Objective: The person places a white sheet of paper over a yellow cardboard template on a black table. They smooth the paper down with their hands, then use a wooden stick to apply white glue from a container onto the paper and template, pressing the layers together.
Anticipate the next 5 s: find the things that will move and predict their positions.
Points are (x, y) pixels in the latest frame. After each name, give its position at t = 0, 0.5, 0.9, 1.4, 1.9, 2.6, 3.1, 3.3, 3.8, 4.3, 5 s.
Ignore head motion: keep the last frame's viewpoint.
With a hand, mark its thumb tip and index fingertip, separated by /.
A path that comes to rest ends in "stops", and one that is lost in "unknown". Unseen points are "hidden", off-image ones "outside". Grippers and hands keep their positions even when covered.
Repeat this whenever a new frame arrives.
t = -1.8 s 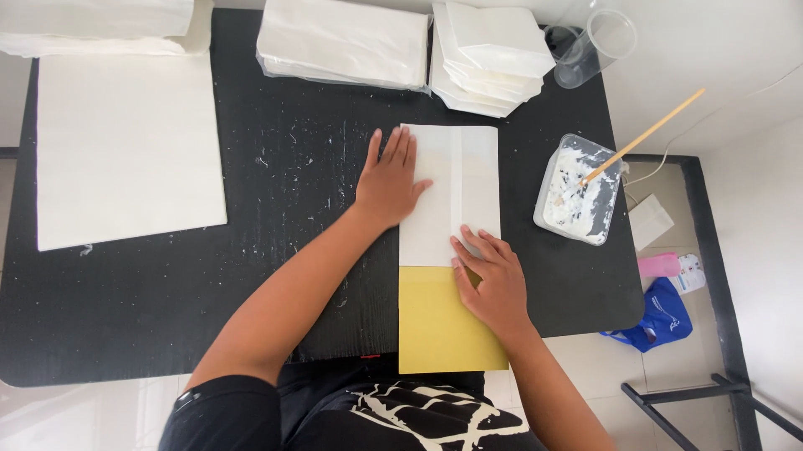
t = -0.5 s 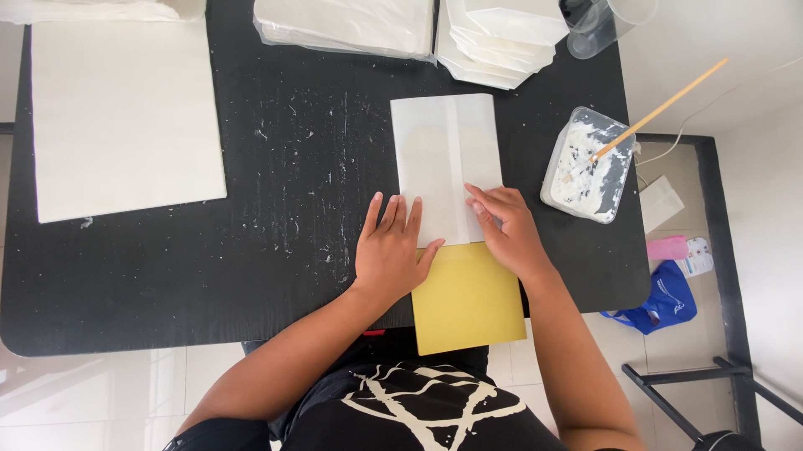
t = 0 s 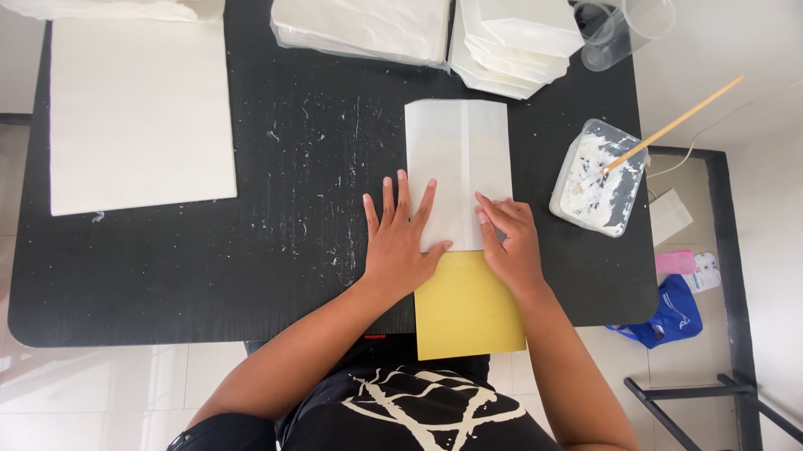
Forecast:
wooden glue stick: (670, 125) (670, 125) (670, 125) (670, 125) (670, 125) (711, 143) (734, 161) (728, 164) (725, 169) (710, 174) (705, 172)
folded white paper sheet: (458, 175) (444, 174) (441, 174) (438, 180) (429, 177) stops
left hand: (448, 243)/(433, 181) (418, 242)/(423, 214) (464, 250)/(454, 213) (470, 253)/(475, 216) (473, 252)/(476, 213) (471, 257)/(470, 217) stops
right hand: (480, 215)/(476, 192) (479, 217)/(476, 196) (484, 212)/(475, 198) (490, 214)/(485, 197) (693, 124)/(704, 136) (689, 146)/(671, 148) (711, 159)/(701, 157) (709, 164)/(701, 161) (706, 166)/(701, 166) (688, 166)/(678, 170) (687, 170)/(679, 170)

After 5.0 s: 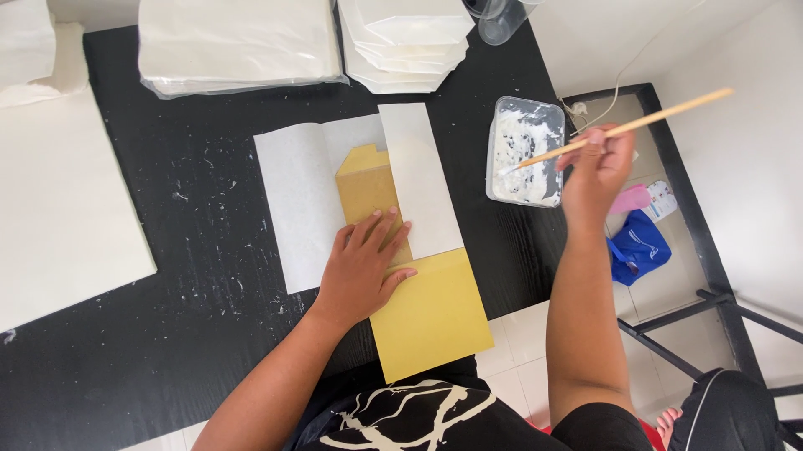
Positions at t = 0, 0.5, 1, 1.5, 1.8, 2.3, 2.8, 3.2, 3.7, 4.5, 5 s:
wooden glue stick: (620, 130) (639, 140) (621, 145) (421, 80) (349, 115) (345, 162) (343, 187) (337, 191) (322, 165) (320, 178) (319, 183)
left hand: (416, 270)/(409, 228) (415, 270)/(407, 226) (417, 271)/(406, 228) (426, 280)/(412, 229) (426, 288)/(408, 230) stops
right hand: (603, 132)/(596, 133) (624, 135)/(616, 137) (634, 136)/(629, 134) (410, 75)/(427, 69) (325, 135)/(337, 122) (318, 192)/(326, 177) (314, 216)/(319, 206) (313, 219)/(314, 210) (301, 184)/(310, 173) (301, 200)/(312, 190) (302, 204)/(311, 193)

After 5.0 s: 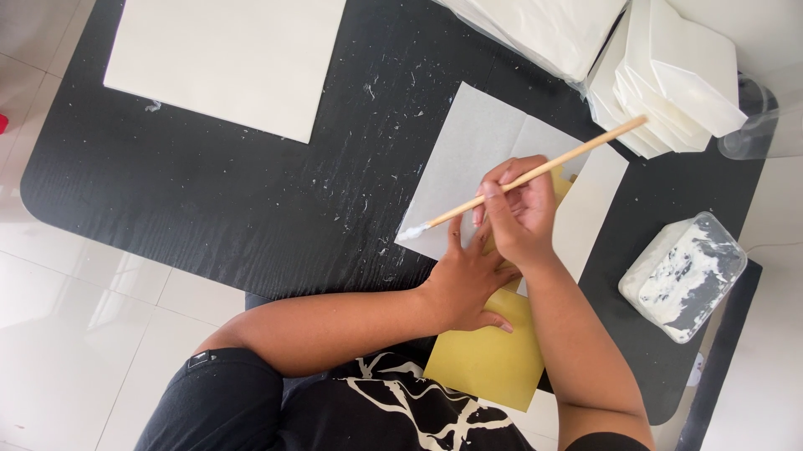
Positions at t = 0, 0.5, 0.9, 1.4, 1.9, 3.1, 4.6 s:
wooden glue stick: (523, 179) (521, 203) (515, 202) (539, 171) (535, 165) (545, 169) (583, 162)
right hand: (491, 185)/(507, 182) (478, 210)/(492, 202) (472, 212)/(486, 204) (506, 173)/(523, 166) (504, 164)/(520, 161) (504, 170)/(522, 170) (542, 155)/(559, 150)

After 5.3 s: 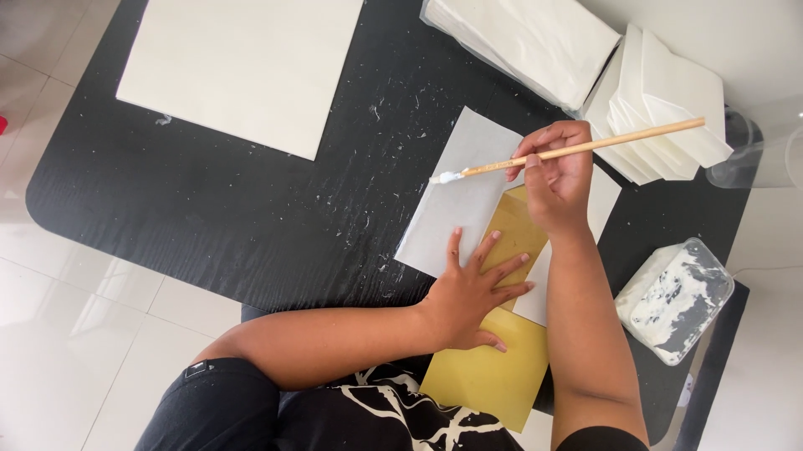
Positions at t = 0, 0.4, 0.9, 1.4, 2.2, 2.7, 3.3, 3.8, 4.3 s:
wooden glue stick: (568, 150) (568, 155) (578, 155) (572, 157) (579, 151) (581, 129) (578, 145) (585, 143) (586, 145)
right hand: (528, 157)/(545, 141) (530, 156)/(550, 144) (543, 155)/(564, 144) (537, 156)/(555, 148) (542, 146)/(563, 138) (554, 122)/(567, 118) (545, 141)/(563, 134) (553, 134)/(568, 127) (554, 136)/(574, 127)

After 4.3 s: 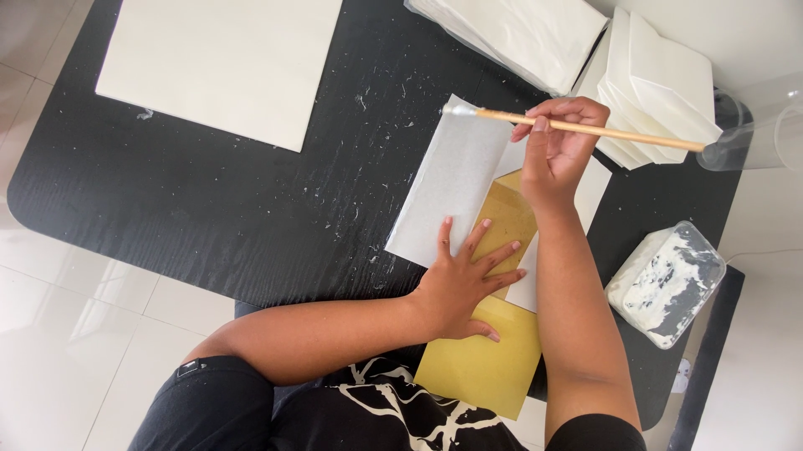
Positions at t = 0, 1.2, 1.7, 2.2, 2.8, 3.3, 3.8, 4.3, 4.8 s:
wooden glue stick: (573, 128) (691, 166) outside outside outside (603, 81) (593, 79) (581, 92) (577, 89)
right hand: (541, 120)/(561, 109) (652, 143)/(676, 141) (799, 338)/outside outside outside (561, 80)/(575, 71) (552, 75)/(566, 69) (540, 93)/(552, 85) (544, 88)/(554, 81)

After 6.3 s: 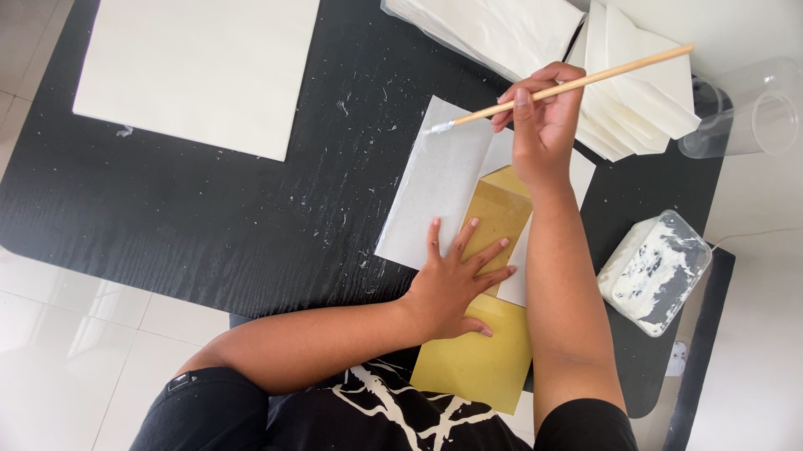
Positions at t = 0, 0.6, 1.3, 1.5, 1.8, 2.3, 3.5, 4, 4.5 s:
wooden glue stick: (558, 89) (556, 92) (556, 89) (566, 87) (554, 82) (557, 94) (589, 97) outside (726, 258)
right hand: (520, 90)/(534, 82) (519, 88)/(531, 78) (521, 86)/(534, 77) (531, 80)/(542, 76) (519, 78)/(530, 76) (521, 87)/(538, 78) (553, 94)/(570, 84) outside (711, 246)/(711, 249)

